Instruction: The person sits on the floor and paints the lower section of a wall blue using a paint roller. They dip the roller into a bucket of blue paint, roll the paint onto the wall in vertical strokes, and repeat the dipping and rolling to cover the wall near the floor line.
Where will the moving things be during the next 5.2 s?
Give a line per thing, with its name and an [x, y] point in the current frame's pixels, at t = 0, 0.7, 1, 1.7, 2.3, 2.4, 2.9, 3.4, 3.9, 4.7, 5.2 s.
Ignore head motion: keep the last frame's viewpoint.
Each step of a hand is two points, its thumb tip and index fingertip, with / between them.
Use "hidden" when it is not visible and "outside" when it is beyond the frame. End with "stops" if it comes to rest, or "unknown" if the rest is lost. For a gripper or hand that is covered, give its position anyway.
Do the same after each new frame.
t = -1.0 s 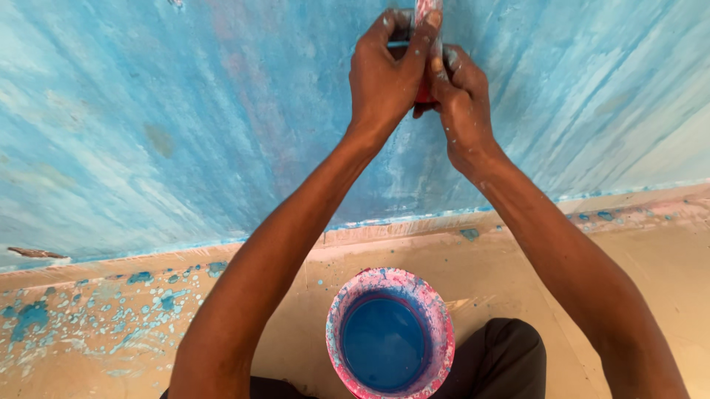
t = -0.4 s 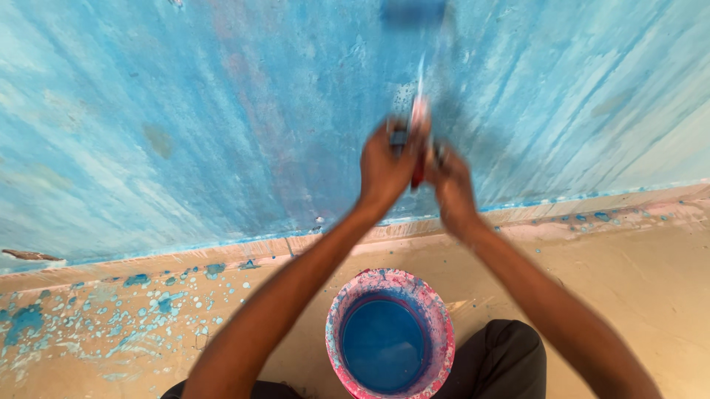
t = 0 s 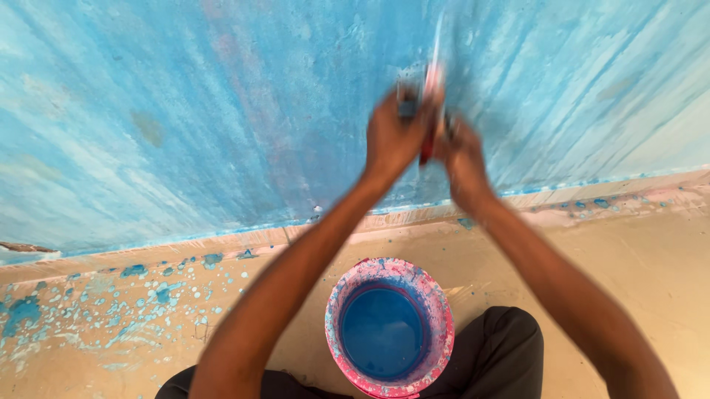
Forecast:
small blue paint roller with red handle: [434, 69] [424, 108] [411, 187] [402, 211] [394, 213] [398, 227] [374, 199] [379, 227] [375, 244] [374, 247] [373, 238]
left hand: [435, 98]/[426, 105] [424, 143]/[418, 152] [417, 203]/[414, 213] [411, 224]/[401, 230] [395, 235]/[390, 235] [401, 246]/[392, 247] [379, 227]/[374, 215] [387, 242]/[390, 230] [390, 266]/[386, 257] [394, 278]/[385, 280] [383, 265]/[377, 260]
right hand: [436, 125]/[429, 124] [430, 162]/[422, 169] [420, 221]/[411, 226] [409, 243]/[404, 243] [403, 243]/[399, 238] [405, 256]/[401, 254] [385, 233]/[386, 220] [389, 263]/[389, 254] [383, 278]/[384, 277] [385, 280]/[380, 284] [380, 270]/[373, 272]

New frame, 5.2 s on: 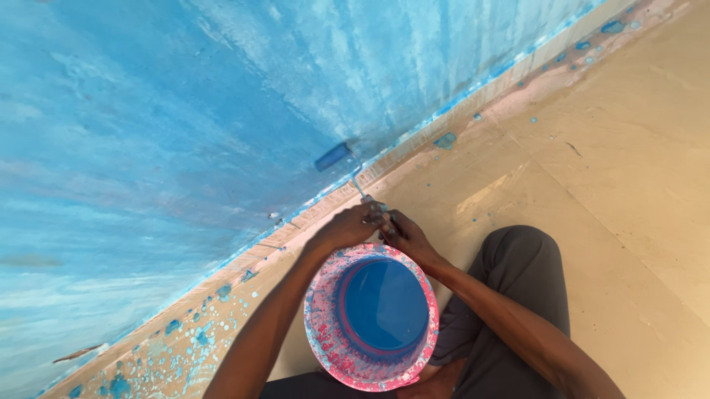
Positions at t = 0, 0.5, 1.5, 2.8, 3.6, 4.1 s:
small blue paint roller with red handle: [364, 195] [369, 190] [375, 187] [379, 191] [363, 150] [375, 156]
left hand: [384, 219]/[381, 211] [394, 209]/[390, 205] [403, 211]/[398, 206] [408, 212]/[403, 212] [392, 182]/[384, 166] [407, 189]/[397, 169]
right hand: [383, 225]/[380, 226] [391, 220]/[389, 226] [399, 218]/[397, 218] [401, 221]/[405, 233] [393, 189]/[387, 183] [407, 195]/[398, 191]

